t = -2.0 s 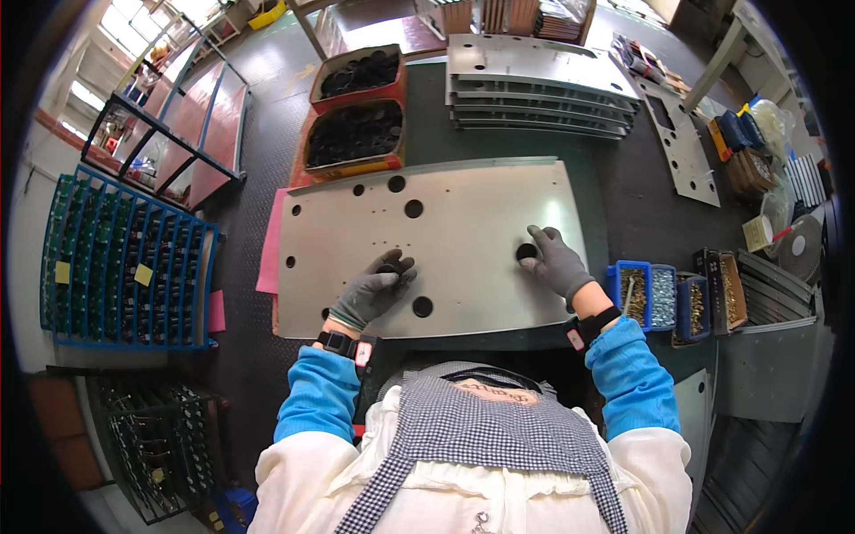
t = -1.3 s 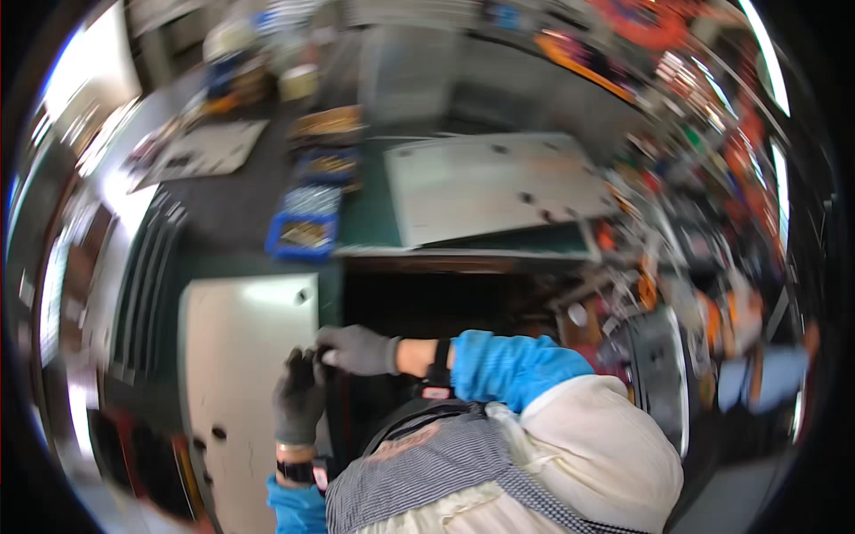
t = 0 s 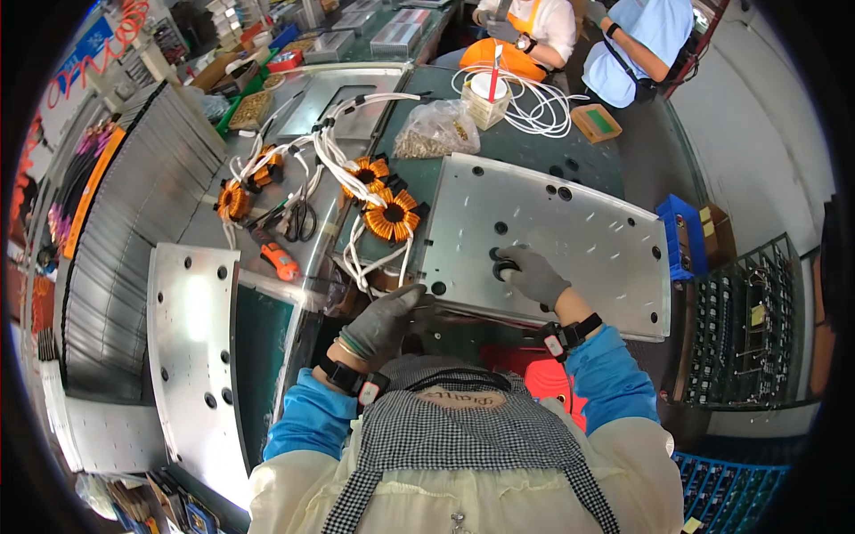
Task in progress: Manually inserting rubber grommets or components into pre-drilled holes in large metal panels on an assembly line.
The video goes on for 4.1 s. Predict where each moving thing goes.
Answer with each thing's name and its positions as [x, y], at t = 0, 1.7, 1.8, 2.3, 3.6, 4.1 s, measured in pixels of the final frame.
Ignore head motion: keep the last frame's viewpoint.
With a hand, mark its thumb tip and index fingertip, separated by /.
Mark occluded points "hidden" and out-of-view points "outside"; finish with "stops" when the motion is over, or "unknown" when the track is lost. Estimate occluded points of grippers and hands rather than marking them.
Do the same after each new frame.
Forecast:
handful of black rubber grommets: [504, 267] [542, 182] [554, 179] [572, 168] stops
black rubber grommet: hidden [493, 170] [493, 170] [493, 170] [500, 242] [461, 278]
left hand: [417, 297]/[431, 291] [472, 260]/[484, 250] [468, 261]/[482, 252] [450, 241]/[458, 235] [473, 232]/[487, 239] [459, 272]/[468, 264]
right hand: [503, 276]/[495, 254] [542, 193]/[531, 184] [552, 184]/[546, 175] [523, 170]/[512, 158] [512, 260]/[505, 240] [469, 285]/[456, 273]

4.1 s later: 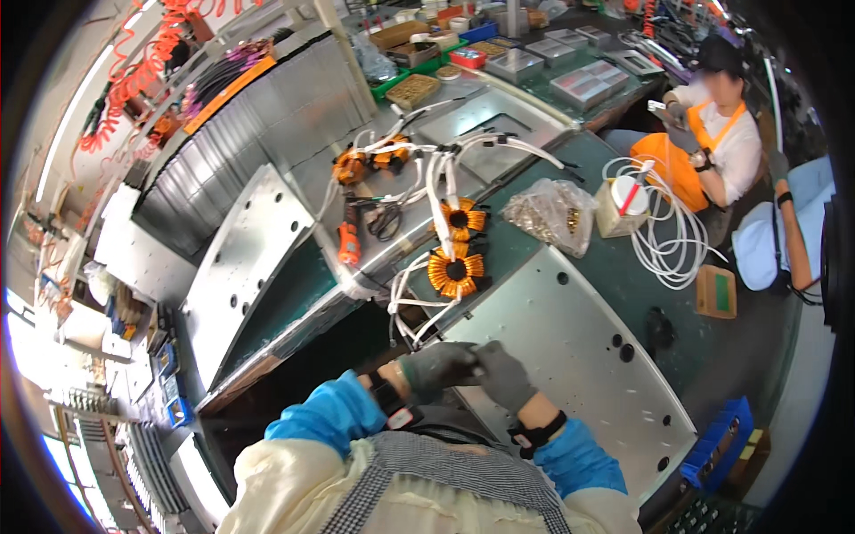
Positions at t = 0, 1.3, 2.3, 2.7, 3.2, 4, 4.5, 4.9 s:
left hand: [472, 357]/[491, 355] [299, 432]/[308, 433] [315, 484]/[318, 480] [266, 518]/[268, 514] outside outside [205, 484]/[205, 477] [223, 412]/[231, 404]
right hand: [477, 372]/[475, 354] [449, 449]/[446, 446] [305, 375]/[301, 373] [274, 406]/[274, 405] [210, 520]/[213, 518] [223, 469]/[222, 465] [278, 358]/[282, 355] [342, 239]/[345, 243]

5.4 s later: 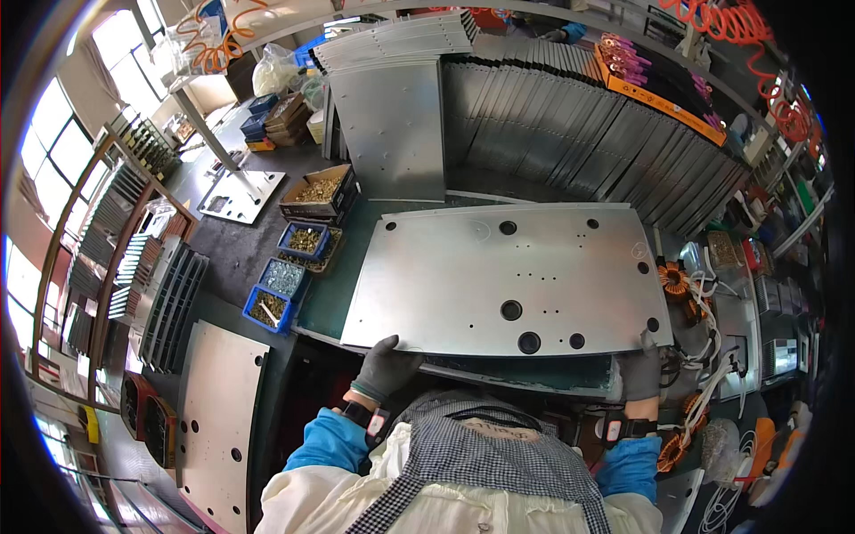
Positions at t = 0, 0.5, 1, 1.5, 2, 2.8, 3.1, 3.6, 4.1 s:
large steel panel with fitted grommets: [508, 280] [516, 239] [515, 274] [501, 278] [503, 272] [515, 279] [515, 277] [517, 248] [521, 194]
orange electric screwdriver: [645, 360] [645, 360] [645, 360] [645, 360] [643, 373] [640, 393] [646, 384] stops
left hand: [411, 354]/[422, 346] [374, 277]/[384, 265] [395, 358]/[398, 357] [426, 357]/[431, 349] [432, 356]/[431, 356] [432, 357]/[435, 349] [441, 353]/[449, 339] [410, 296]/[406, 274] [418, 222]/[418, 191]
right hand: [646, 330]/[637, 317] [676, 235]/[664, 246] [616, 343]/[605, 342] [592, 323]/[598, 309] [636, 359]/[644, 343] [631, 374]/[649, 351] [646, 346]/[633, 336] [678, 251]/[661, 259] [670, 174]/[657, 194]

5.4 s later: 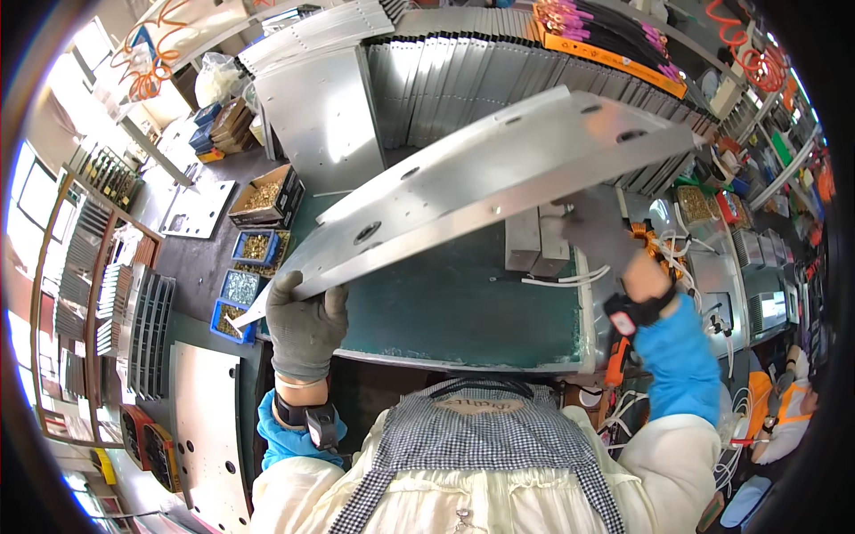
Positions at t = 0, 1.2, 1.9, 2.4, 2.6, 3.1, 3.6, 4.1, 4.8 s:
large steel panel with fitted grommets: [448, 187] [449, 182] [464, 218] [438, 246] [441, 256] [449, 273] [429, 267] [443, 258] [443, 258]
grey metal block: [521, 240] [353, 285] hidden hidden hidden hidden hidden hidden hidden
left hand: [343, 288]/[340, 261] [296, 288]/[296, 268] [330, 308]/[319, 282] [371, 330]/[371, 311] [388, 347]/[391, 331] [392, 344]/[411, 335] [413, 344]/[434, 338] [364, 379]/[373, 370] [264, 492]/[265, 486]
right hand: [548, 224]/[554, 192] [338, 256]/[345, 236] [587, 327]/[597, 323] [533, 281]/[550, 263] [530, 291]/[545, 275] [551, 351]/[562, 334] [549, 370]/[547, 362] [501, 335]/[496, 333] [390, 378]/[386, 373]

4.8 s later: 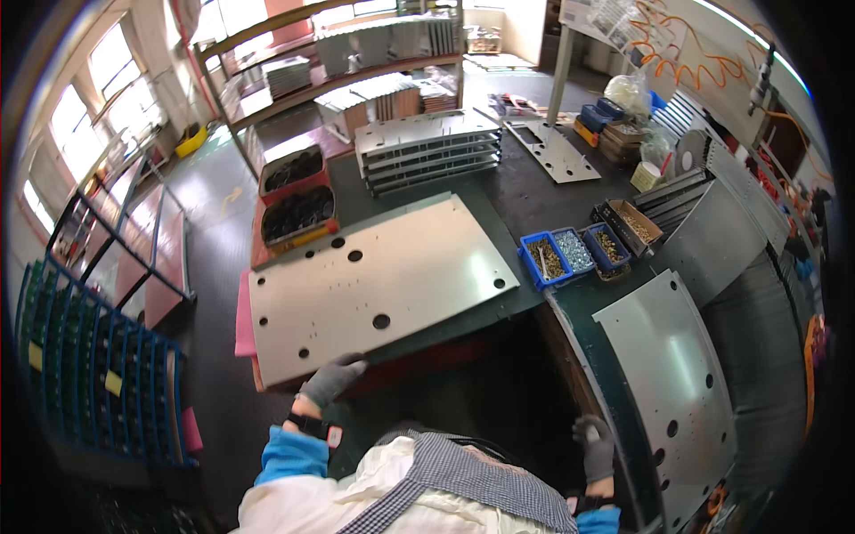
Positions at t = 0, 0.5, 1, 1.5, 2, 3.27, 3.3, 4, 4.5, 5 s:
large steel panel with open round holes: [377, 287] [373, 295] [400, 264] [459, 263] hidden [374, 307] stops
left hand: [363, 366]/[365, 361] [268, 377]/[269, 373] [296, 314]/[301, 315] [411, 337]/[413, 334] [444, 352]/[446, 349] [327, 416]/[337, 411] [319, 416]/[329, 411] [205, 400]/[212, 399] [193, 370]/[200, 370] [193, 287]/[199, 290]
right hand: [590, 425]/[584, 418] [454, 312]/[459, 323] [424, 281]/[426, 281] [416, 303]/[419, 307] [455, 364]/[453, 370] [449, 492]/[450, 493] [445, 487]/[448, 487] [154, 378]/[157, 368] [103, 315]/[104, 306] [192, 232]/[200, 224]

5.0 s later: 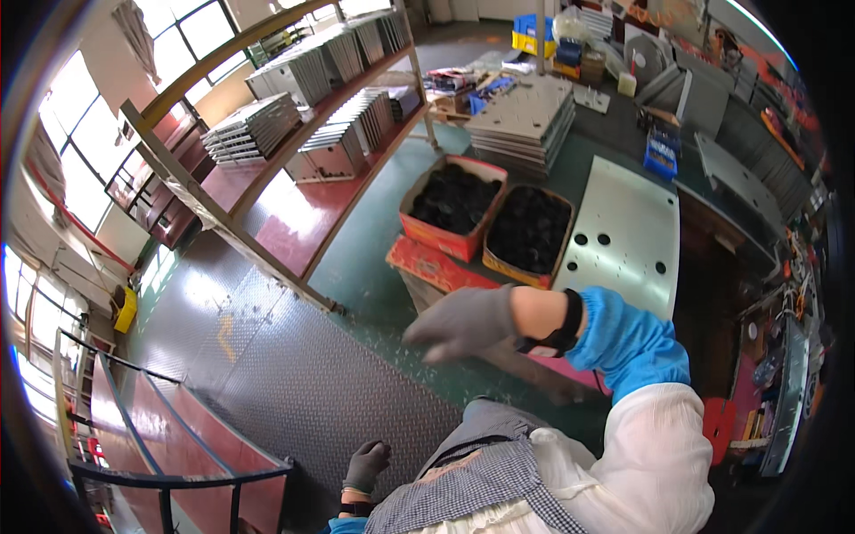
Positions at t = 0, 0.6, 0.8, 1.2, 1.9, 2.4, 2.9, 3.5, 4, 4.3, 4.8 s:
black rubber grommet: hidden hidden hidden hidden hidden [513, 118] [573, 110] stops
left hand: [381, 445]/[384, 441] [321, 290]/[329, 292] [349, 244]/[353, 251] [414, 194]/[419, 204] [472, 126]/[477, 135] [533, 100]/[531, 102] [541, 96]/[548, 93] [535, 99]/[547, 101] stops
right hand: [432, 357]/[413, 340] [439, 221]/[450, 195] [442, 223]/[454, 199] [444, 231]/[462, 209] [485, 211]/[492, 215] [516, 116]/[523, 117] [577, 106]/[579, 112] [576, 112]/[578, 116] [566, 111]/[573, 112] stops

